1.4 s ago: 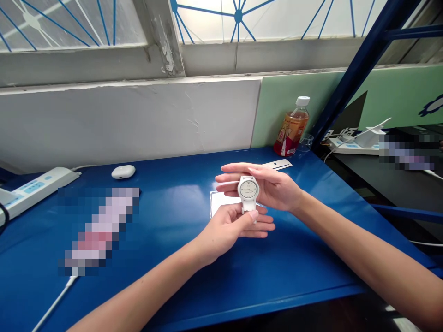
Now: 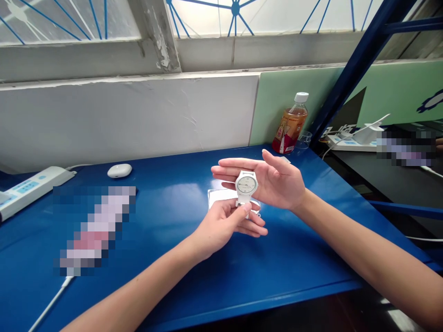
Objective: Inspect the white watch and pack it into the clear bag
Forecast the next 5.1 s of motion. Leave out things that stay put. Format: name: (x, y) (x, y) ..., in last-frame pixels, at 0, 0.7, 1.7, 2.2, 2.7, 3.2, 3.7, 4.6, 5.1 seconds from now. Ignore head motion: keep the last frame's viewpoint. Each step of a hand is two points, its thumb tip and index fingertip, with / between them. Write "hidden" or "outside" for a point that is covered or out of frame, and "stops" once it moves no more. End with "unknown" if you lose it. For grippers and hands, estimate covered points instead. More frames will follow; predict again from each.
white wristwatch: (246, 187) (248, 187) (225, 174) (249, 184) (252, 184) (261, 184) (251, 189) (243, 192) (241, 192)
clear plastic bag with white card and round tag: (221, 196) (221, 196) (221, 196) (221, 196) (238, 202) (239, 197) stops
left hand: (257, 201)/(262, 211) (261, 204)/(266, 213) (231, 189)/(233, 188) (235, 199)/(240, 175) (240, 216)/(235, 184) (237, 207)/(233, 183) (235, 205)/(234, 183) (235, 207)/(235, 186) (237, 208)/(237, 188)
right hand: (257, 149)/(222, 165) (253, 147)/(222, 169) (263, 160)/(247, 162) (256, 181)/(253, 180) (259, 179)/(255, 180) (269, 175)/(265, 179) (256, 186)/(254, 182) (252, 197)/(245, 192) (250, 196)/(248, 194)

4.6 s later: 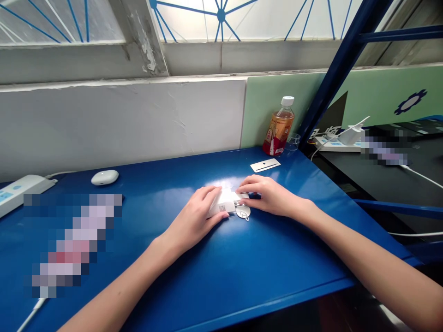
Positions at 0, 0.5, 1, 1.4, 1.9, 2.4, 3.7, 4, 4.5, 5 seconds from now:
right hand: (242, 201)/(236, 197) (241, 200)/(239, 198) (248, 196)/(235, 187) (251, 195)/(237, 192) (249, 204)/(229, 186) (256, 186)/(244, 181) (242, 225)/(229, 213) (241, 227)/(228, 213) (248, 192)/(233, 189) (245, 194)/(240, 188)

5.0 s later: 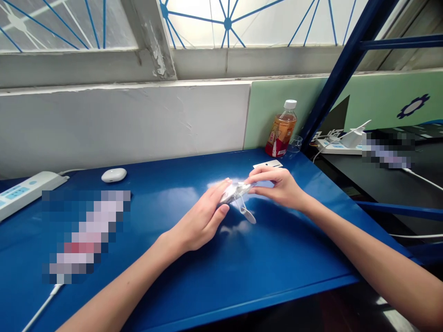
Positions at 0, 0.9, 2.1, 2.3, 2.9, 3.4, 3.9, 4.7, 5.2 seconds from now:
white wristwatch: (234, 192) (241, 204) (234, 205) (234, 205) (234, 205) (233, 204) (233, 203) (230, 200) (229, 196)
clear plastic bag with white card and round tag: (234, 195) (240, 211) (235, 211) (234, 211) (235, 210) (234, 209) (234, 208) (228, 202) (228, 197)
left hand: (228, 206)/(234, 184) (242, 236)/(239, 187) (241, 238)/(231, 190) (241, 236)/(230, 190) (241, 237)/(231, 189) (235, 239)/(228, 187) (232, 237)/(223, 183) (228, 221)/(223, 187) (225, 211)/(223, 190)
right hand: (249, 192)/(244, 186) (244, 191)/(243, 195) (246, 231)/(232, 192) (245, 231)/(231, 193) (247, 228)/(233, 192) (247, 233)/(234, 191) (248, 229)/(234, 188) (249, 203)/(235, 182) (246, 211)/(235, 188)

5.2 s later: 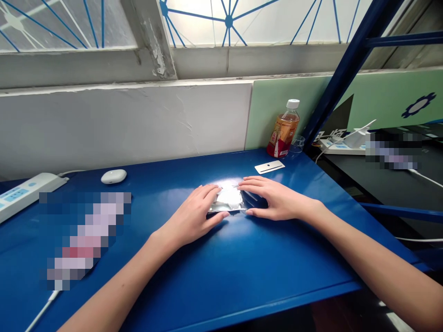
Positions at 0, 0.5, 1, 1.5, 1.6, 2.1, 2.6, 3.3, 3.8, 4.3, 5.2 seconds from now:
white wristwatch: (230, 197) (233, 188) (235, 199) hidden hidden hidden hidden hidden (237, 198) (242, 202) (247, 199)
left hand: (227, 213)/(224, 191) (221, 201)/(230, 190) (234, 217)/(229, 187) (229, 220)/(230, 192) (230, 220)/(232, 191) (232, 224)/(228, 190) (230, 219)/(227, 191) (223, 216)/(221, 191) (233, 217)/(232, 193) (232, 217)/(228, 193) (230, 214)/(226, 193)
right hand: (248, 213)/(236, 190) (248, 198)/(237, 192) (246, 191)/(245, 198) (247, 198)/(243, 187) (245, 212)/(236, 190) (244, 219)/(236, 195) (250, 206)/(234, 194) (248, 205)/(241, 200) (242, 210)/(236, 200) (252, 206)/(247, 201) (248, 208)/(240, 199)

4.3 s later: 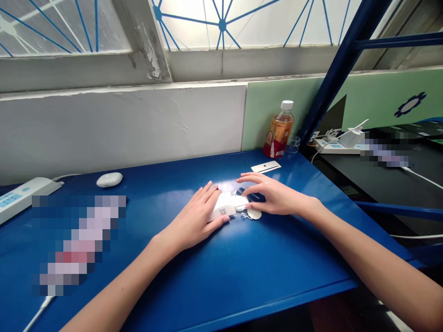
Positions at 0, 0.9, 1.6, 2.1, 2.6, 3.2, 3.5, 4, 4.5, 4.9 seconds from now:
white wristwatch: (239, 203) (243, 200) (255, 169) (256, 157) (263, 186) (220, 170) (221, 174) stops
clear plastic bag with white card and round tag: (227, 205) (225, 203) (223, 200) (229, 208) (201, 202) stops
left hand: (228, 219)/(224, 194) (227, 215)/(223, 194) (225, 211)/(220, 189) (230, 221)/(226, 192) (227, 212)/(229, 181) (232, 187)/(245, 202) (230, 193)/(243, 206) (231, 194)/(245, 206) (232, 194)/(245, 205) (234, 191)/(244, 203)
right hand: (248, 207)/(243, 202) (244, 209)/(237, 201) (271, 159)/(260, 161) (264, 159)/(256, 160) (246, 196)/(252, 192) (214, 149)/(189, 160) (220, 158)/(194, 168) (221, 156)/(194, 167) stops

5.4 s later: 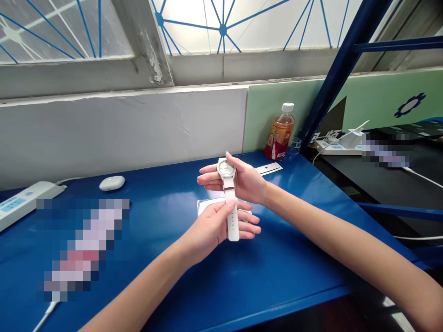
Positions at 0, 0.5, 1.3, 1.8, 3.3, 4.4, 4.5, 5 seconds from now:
white wristwatch: (228, 178) (225, 175) (230, 183) (234, 182) (226, 187) (230, 185) stops
right hand: (224, 155)/(201, 172) (226, 158)/(202, 167) (222, 152)/(220, 164) (219, 170)/(202, 161) (216, 163)/(198, 173) (223, 163)/(202, 164) (224, 163)/(202, 164) (222, 153)/(202, 164)

